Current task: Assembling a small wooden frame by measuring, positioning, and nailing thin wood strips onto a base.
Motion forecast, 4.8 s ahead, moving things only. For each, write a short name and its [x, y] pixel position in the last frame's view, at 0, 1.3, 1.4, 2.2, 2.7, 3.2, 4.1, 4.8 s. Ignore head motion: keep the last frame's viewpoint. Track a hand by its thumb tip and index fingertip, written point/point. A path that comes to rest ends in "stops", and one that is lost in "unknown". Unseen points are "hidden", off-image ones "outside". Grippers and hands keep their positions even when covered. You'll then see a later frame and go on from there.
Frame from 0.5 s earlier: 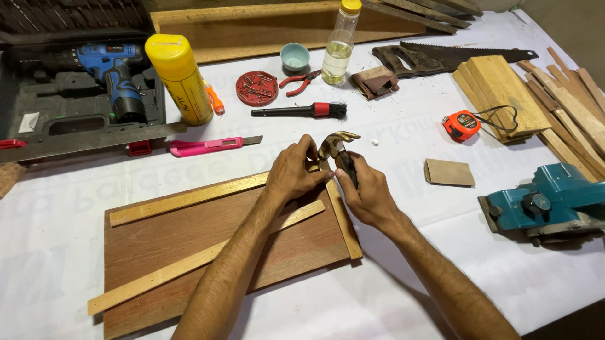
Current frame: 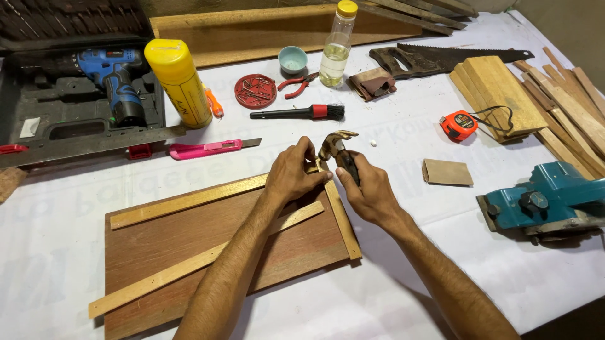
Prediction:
claw hammer: [343, 157] [382, 164] stops
brown plywood base board: [203, 241] [203, 241] [203, 241] [232, 242] [255, 214] [262, 196] [250, 199] [250, 199]
long thin wood strip: [206, 258] [206, 258] [206, 258] [218, 253] [242, 222] [246, 207] [252, 216] [257, 222]
long thin wood strip: [214, 194] [214, 194] [214, 194] [220, 192] [242, 168] [250, 154] [245, 155] [245, 155]
short thin wood strip: [339, 211] [339, 211] [339, 211] [339, 211] [355, 183] [359, 170] [358, 168] [352, 173]
left hand: [333, 176]/[311, 158] [318, 160]/[307, 152] [314, 162]/[305, 152] [133, 224]/[105, 251] [159, 198]/[138, 213] [227, 188]/[198, 171] [332, 204]/[324, 194] [340, 214]/[334, 203]
right hand: [340, 170]/[343, 160] [340, 202]/[353, 182] [331, 216]/[350, 185] [325, 204]/[339, 195] [348, 166]/[352, 169] [364, 167]/[363, 154] [371, 210]/[374, 193] [361, 188]/[362, 189]

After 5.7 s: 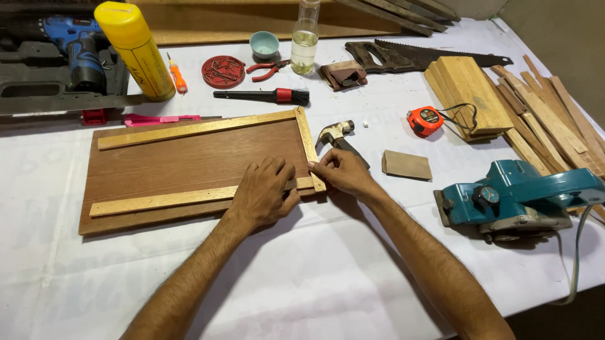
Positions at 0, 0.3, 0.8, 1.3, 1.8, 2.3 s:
long thin wood strip: [202, 195] [204, 197] [202, 202] [204, 202] [207, 208] [207, 208]
left hand: [295, 191]/[287, 178] [314, 200]/[298, 174] [316, 196]/[297, 174] [305, 192]/[294, 181] [251, 171]/[238, 155] [122, 158]/[110, 140]
right hand: [311, 166]/[322, 171] [310, 167]/[320, 172] [313, 164]/[318, 169] [314, 163]/[319, 168] [316, 139]/[325, 143] [232, 141]/[220, 120]

